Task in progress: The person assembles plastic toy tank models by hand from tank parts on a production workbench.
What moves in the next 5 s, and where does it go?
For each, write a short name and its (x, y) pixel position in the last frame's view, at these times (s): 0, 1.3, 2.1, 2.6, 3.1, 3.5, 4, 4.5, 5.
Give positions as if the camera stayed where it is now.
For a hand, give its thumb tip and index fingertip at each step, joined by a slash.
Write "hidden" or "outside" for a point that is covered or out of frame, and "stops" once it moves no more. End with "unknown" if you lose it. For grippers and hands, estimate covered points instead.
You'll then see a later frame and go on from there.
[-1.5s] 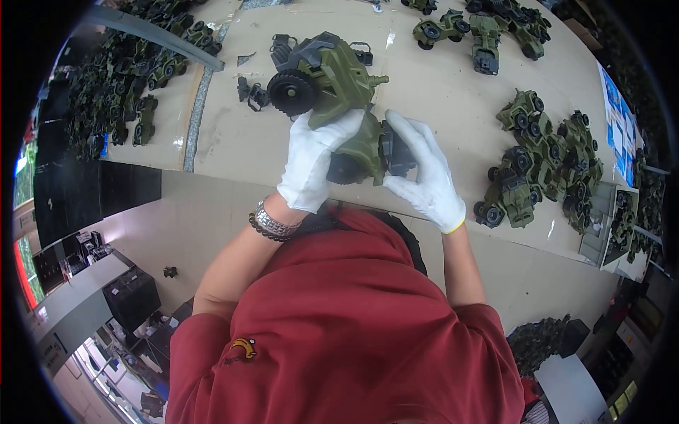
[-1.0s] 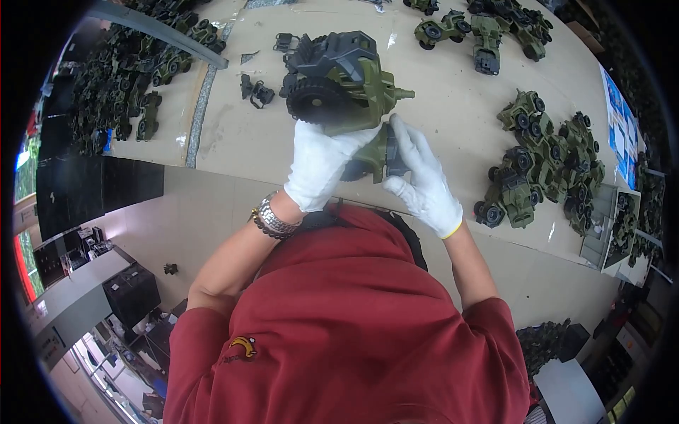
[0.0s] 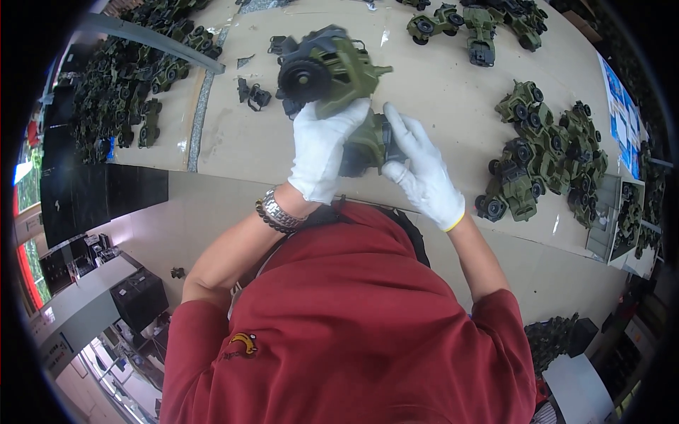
green toy military vehicle: (337, 90) (456, 67) hidden hidden hidden hidden hidden hidden hidden
green toy military vehicle: (518, 187) (518, 187) (513, 186) (500, 156) (245, 137) (274, 146) (303, 131) (318, 117) (335, 120)
black plastic turret part: hidden hidden hidden hidden (348, 159) (409, 142) (408, 145) (395, 155) (394, 167)
left hand: (365, 102)/(354, 88) (389, 133)/(404, 148) (419, 154)/(427, 164) (445, 176)/(434, 150) (225, 117)/(241, 114) (263, 127)/(282, 127) (293, 108)/(315, 110) (343, 122)/(338, 105) (368, 136)/(361, 112)
right hand: (377, 170)/(391, 104) (485, 96)/(476, 77) (505, 206)/(527, 180) (482, 170)/(490, 155) (350, 173)/(357, 153) (415, 137)/(426, 131) (416, 154)/(396, 151) (383, 174)/(383, 122) (380, 188)/(392, 136)

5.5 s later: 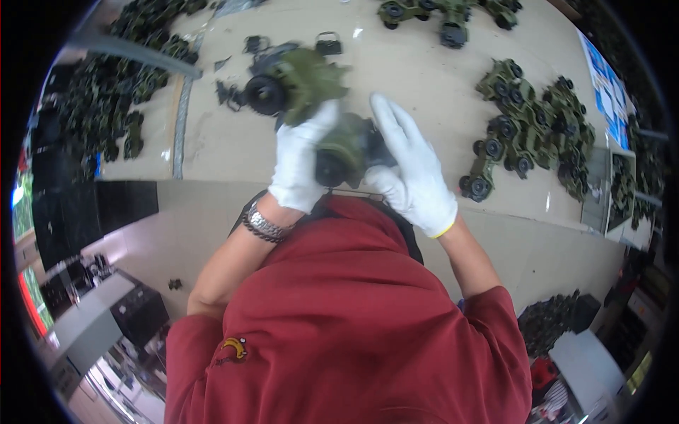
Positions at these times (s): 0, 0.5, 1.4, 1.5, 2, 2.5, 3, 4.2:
green toy military vehicle: (316, 111) (357, 118) hidden hidden hidden hidden hidden hidden
green toy military vehicle: (483, 170) (483, 170) (483, 161) (463, 143) (237, 121) (241, 127) (287, 119) (324, 104)
black plastic turret part: hidden hidden hidden hidden (332, 104) (404, 124) (428, 128) (414, 139)
left hand: (332, 102)/(337, 95) (360, 120)/(378, 148) (405, 142)/(408, 146) (409, 141)/(401, 140) (238, 112)/(249, 109) (240, 120)/(255, 115) (288, 111)/(301, 110) (339, 112)/(337, 93)
right hand: (357, 185)/(382, 102) (411, 103)/(403, 108) (465, 174)/(488, 171) (446, 172)/(468, 159) (351, 114)/(346, 108) (412, 127)/(415, 123) (423, 131)/(452, 114) (393, 159)/(411, 107)

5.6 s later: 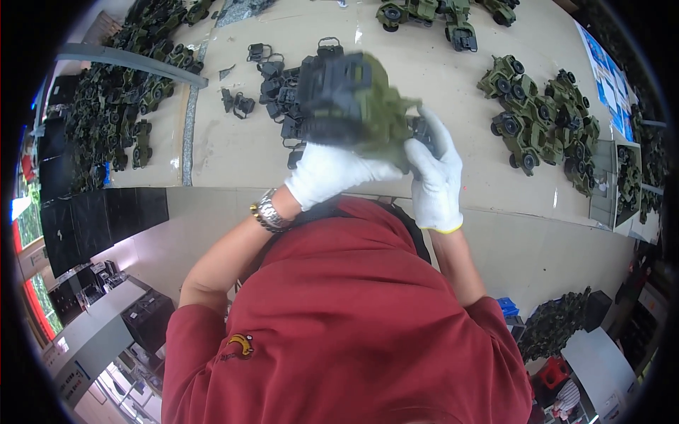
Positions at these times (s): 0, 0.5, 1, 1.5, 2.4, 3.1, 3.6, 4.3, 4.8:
green toy military vehicle: (355, 111) (328, 106) (328, 99) (346, 88) (414, 105) hidden hidden hidden hidden
green toy military vehicle: (517, 142) (517, 142) (517, 142) (517, 142) (517, 142) (491, 125) (275, 118) (296, 116) (322, 116)
black plastic turret part: (421, 136) (396, 144) (399, 144) (400, 144) (450, 118) hidden hidden hidden hidden
black plastic turret part: hidden hidden hidden hidden hidden hidden hidden (448, 141) (465, 154)
left hand: (395, 179)/(381, 121) (362, 138)/(354, 115) (364, 127)/(359, 108) (377, 120)/(370, 97) (421, 92)/(430, 103) (440, 114)/(424, 87) (263, 126)/(283, 112) (282, 135)/(308, 105) (323, 113)/(337, 101)
right hand: (408, 144)/(418, 113) (381, 166)/(391, 111) (379, 165)/(399, 113) (386, 162)/(396, 108) (482, 146)/(520, 128) (486, 155)/(506, 148) (357, 97)/(362, 79) (447, 123)/(449, 124) (477, 140)/(477, 137)

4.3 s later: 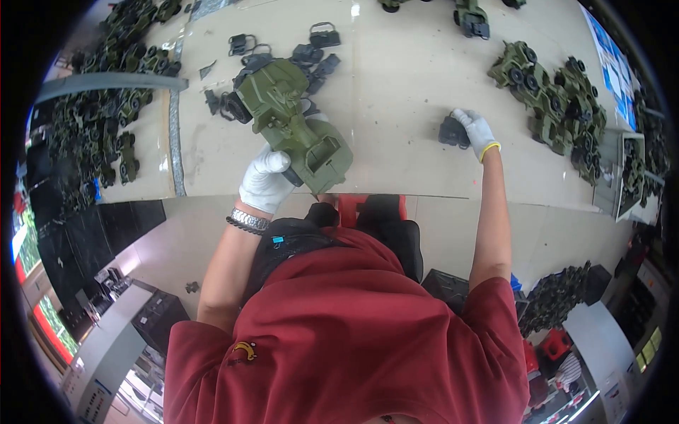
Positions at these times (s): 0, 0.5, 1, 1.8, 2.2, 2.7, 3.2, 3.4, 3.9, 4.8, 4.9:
green toy military vehicle: (295, 125) (327, 121) (363, 104) (421, 114) (421, 120) (416, 139) (421, 134) (413, 22) hidden hidden hidden
green toy military vehicle: (553, 132) (553, 132) (553, 132) (553, 132) (553, 132) (553, 132) (553, 132) (554, 136) (545, 141) (359, 123) (363, 124)
black plastic turret part: (455, 131) (473, 143) (474, 145) (473, 192) (465, 196) (487, 177) (475, 142) (466, 39) hidden hidden hidden
black plastic turret part: hidden (451, 112) (451, 112) (451, 112) (451, 112) (451, 112) (451, 112) (451, 112) (451, 112) (461, 127) (464, 135)
left hand: (284, 159)/(308, 111) (330, 127)/(341, 104) (381, 115)/(383, 92) (451, 155)/(446, 128) (456, 166)/(447, 129) (438, 122)/(454, 135) (429, 115)/(446, 128) (430, 6)/(444, 23) (463, 32)/(453, 45) (355, 108)/(367, 104) (359, 112)/(371, 106)
right hand: (455, 113)/(455, 112) (485, 129)/(484, 125) (463, 149)/(480, 131) (442, 212)/(480, 161) (443, 218)/(469, 165) (447, 231)/(510, 158) (482, 143)/(498, 125) (531, 139)/(550, 135) (525, 145)/(540, 149) (464, 117)/(469, 116) (474, 123)/(481, 126)

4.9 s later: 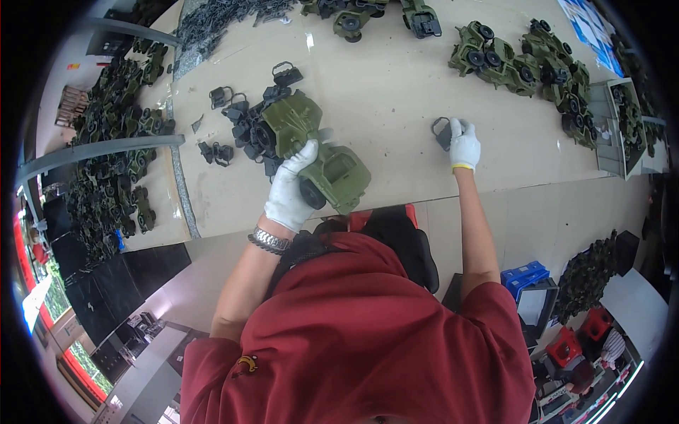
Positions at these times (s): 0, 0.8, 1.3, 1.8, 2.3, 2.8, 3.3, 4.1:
green toy military vehicle: (316, 152) (356, 130) (387, 149) (388, 151) (429, 185) (381, 68) hidden hidden
green toy military vehicle: (471, 49) (471, 49) (471, 49) (471, 49) (471, 49) (471, 49) (478, 50) (373, 139)
black plastic turret part: (442, 134) (421, 183) (446, 203) (442, 210) (460, 186) (425, 64) hidden hidden
left hand: (310, 142)/(326, 132) (383, 148)/(377, 124) (416, 171)/(404, 139) (416, 174)/(408, 146) (416, 152)/(435, 162) (374, 48)/(401, 58) (379, 27)/(373, 34) (376, 136)/(386, 131)
right hand: (450, 119)/(460, 120) (405, 196)/(418, 148) (420, 216)/(447, 166) (420, 230)/(440, 170) (427, 228)/(483, 168) (453, 82)/(478, 66) (455, 73)/(463, 54) (391, 156)/(386, 142)

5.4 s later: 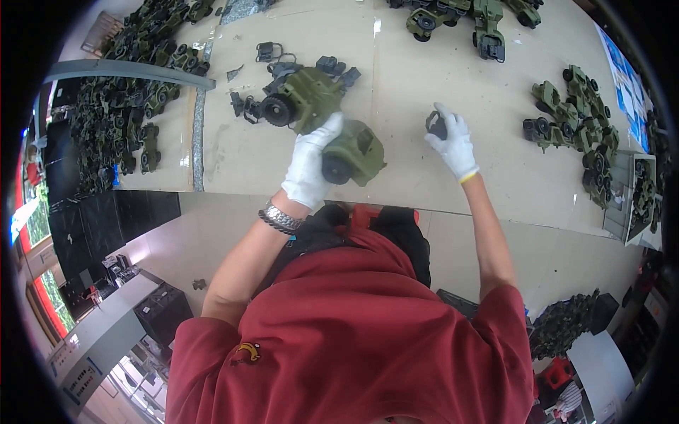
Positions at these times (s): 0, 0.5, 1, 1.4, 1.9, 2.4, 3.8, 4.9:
green toy military vehicle: (324, 122) (388, 98) (418, 98) (438, 156) (433, 139) outside hidden hidden
green toy military vehicle: (550, 134) (550, 134) (550, 134) (550, 134) (550, 134) (543, 132) (296, 147) (400, 100)
black plastic turret part: (436, 125) (442, 151) (461, 155) (466, 155) (483, 142) hidden hidden hidden
black plastic turret part: hidden hidden hidden hidden hidden hidden (435, 141) (444, 163)
left hand: (333, 118)/(343, 116) (412, 115)/(408, 102) (451, 128)/(442, 106) (429, 134)/(448, 142) (437, 119)/(454, 133) outside/(451, 9) (284, 141)/(313, 122) (428, 135)/(421, 112)
right hand: (434, 142)/(438, 112) (438, 168)/(441, 122) (457, 173)/(467, 124) (438, 192)/(501, 145) (490, 148)/(512, 135) (541, 138)/(537, 110) (435, 131)/(433, 118) (415, 197)/(448, 123)

